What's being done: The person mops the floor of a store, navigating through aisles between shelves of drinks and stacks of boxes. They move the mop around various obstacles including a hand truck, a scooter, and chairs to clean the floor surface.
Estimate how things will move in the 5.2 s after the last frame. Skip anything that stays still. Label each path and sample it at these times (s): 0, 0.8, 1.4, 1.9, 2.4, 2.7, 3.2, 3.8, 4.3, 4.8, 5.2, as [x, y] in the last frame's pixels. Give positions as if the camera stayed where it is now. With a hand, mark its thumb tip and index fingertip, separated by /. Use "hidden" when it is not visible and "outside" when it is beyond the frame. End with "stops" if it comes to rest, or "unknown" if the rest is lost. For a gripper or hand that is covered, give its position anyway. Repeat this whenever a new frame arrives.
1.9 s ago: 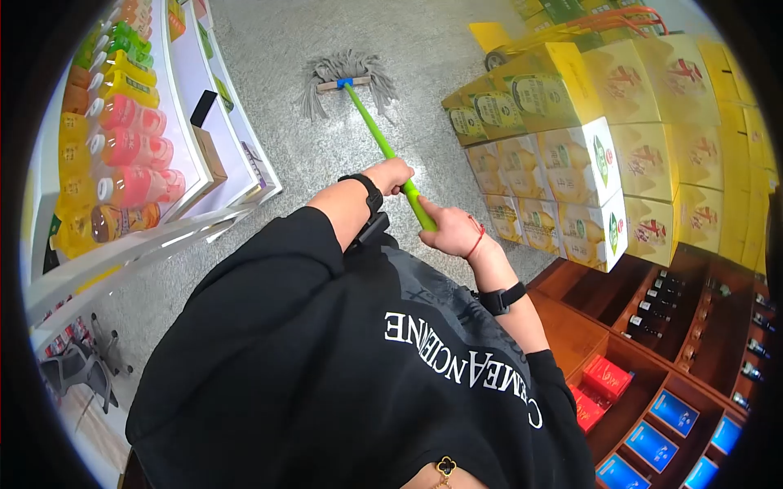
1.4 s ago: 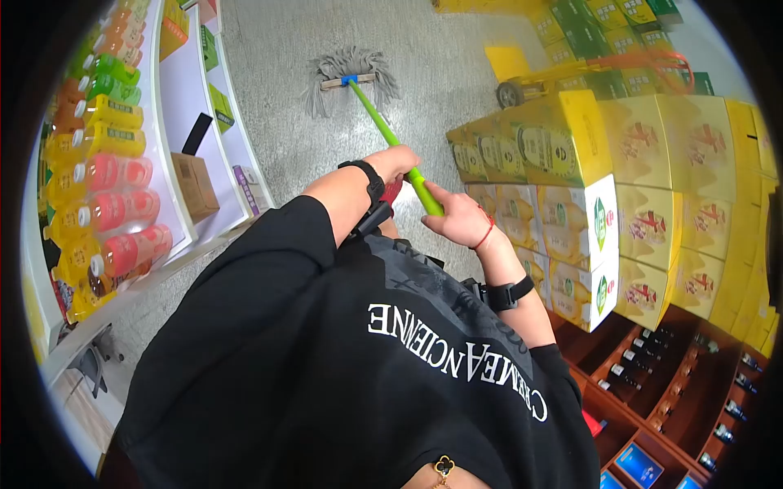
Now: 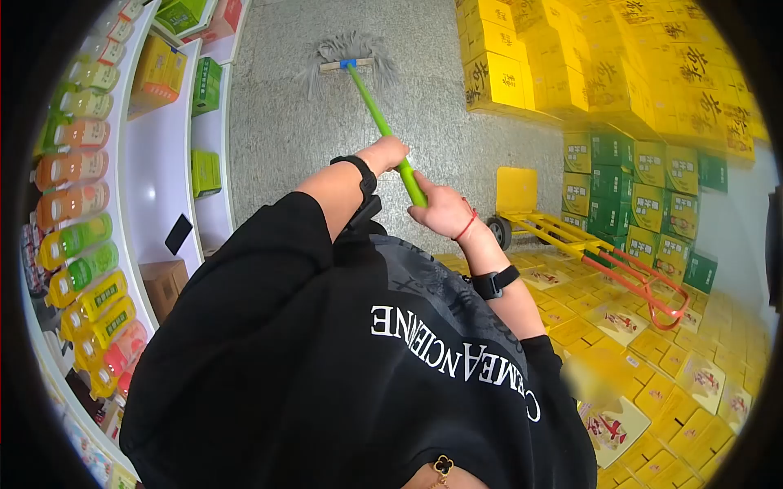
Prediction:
string mop with green handle: [369, 101] outside outside outside outside outside outside hidden hidden hidden hidden
left hand: [407, 147]/[400, 158] [476, 38]/[470, 47] outside/[467, 0] outside outside outside outside outside unknown
right hand: [414, 211]/[420, 173] [514, 51]/[504, 35] outside outside outside outside outside unknown

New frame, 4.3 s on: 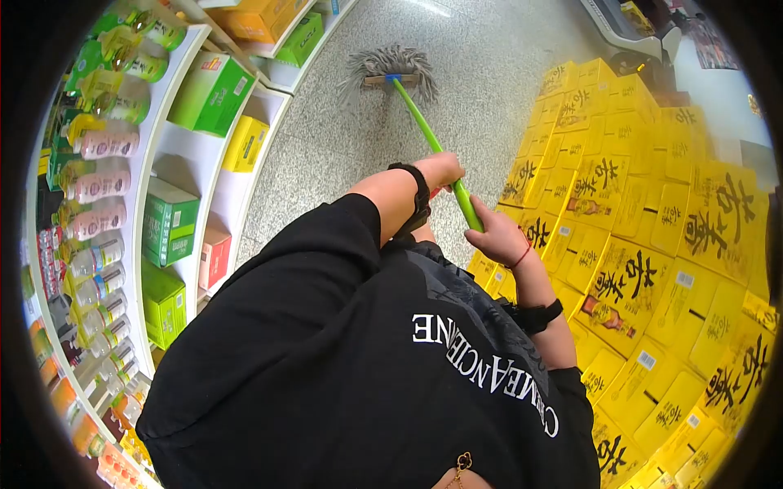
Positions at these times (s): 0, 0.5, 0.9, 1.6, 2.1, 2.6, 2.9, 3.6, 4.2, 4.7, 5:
string mop with green handle: [416, 114] [481, 33] [500, 5] outside outside outside outside outside outside outside outside
left hand: [461, 172]/[452, 181] [504, 87]/[490, 93] [524, 49]/[516, 57] outside outside outside outside outside outside outside outside
right hand: [470, 232]/[475, 196] [524, 110]/[523, 91] [551, 60]/[546, 47] outside outside outside outside outside outside outside outside

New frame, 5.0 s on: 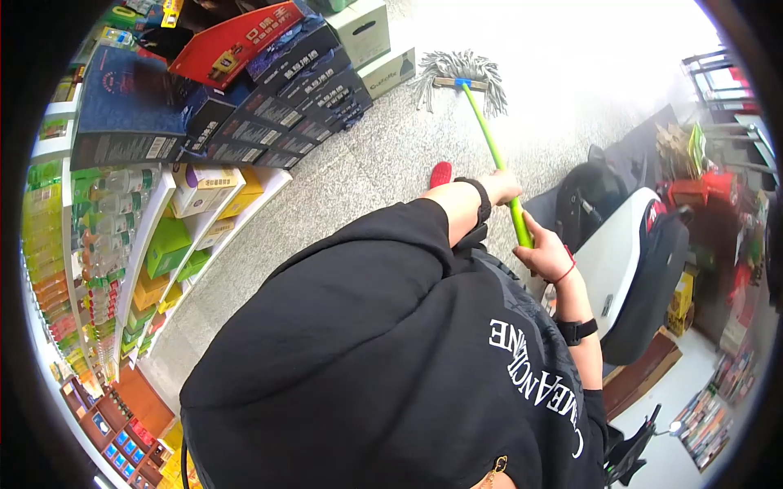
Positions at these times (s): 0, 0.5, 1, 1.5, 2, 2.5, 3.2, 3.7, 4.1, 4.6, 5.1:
string mop with green handle: [481, 122] [476, 27] outside outside outside outside outside outside outside outside outside
left hand: [518, 191]/[510, 198] [527, 90]/[524, 99] [541, 33]/[542, 42] outside/[543, 5] outside outside outside outside outside outside outside
right hand: [520, 253]/[527, 215] [554, 110]/[544, 90] [580, 39]/[563, 28] outside outside outside outside outside outside outside outside

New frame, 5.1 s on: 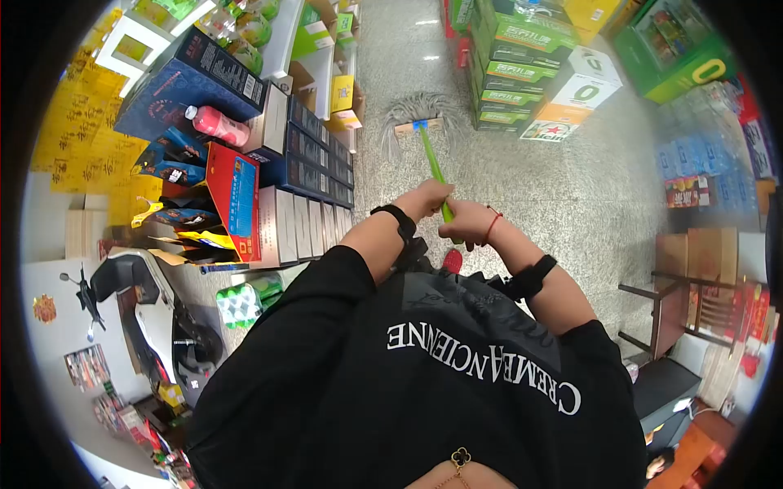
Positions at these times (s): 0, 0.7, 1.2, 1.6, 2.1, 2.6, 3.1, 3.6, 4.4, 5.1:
string mop with green handle: [431, 154] [409, 63] [385, 17] outside outside outside outside outside outside outside
left hand: [454, 187]/[448, 198] [438, 99]/[433, 110] [411, 45]/[407, 53] [398, 15]/[395, 24] outside outside outside outside outside outside
right hand: [444, 233]/[447, 217] [424, 104]/[427, 99] [388, 35]/[395, 36] [379, 8]/[383, 12] outside outside outside outside outside outside

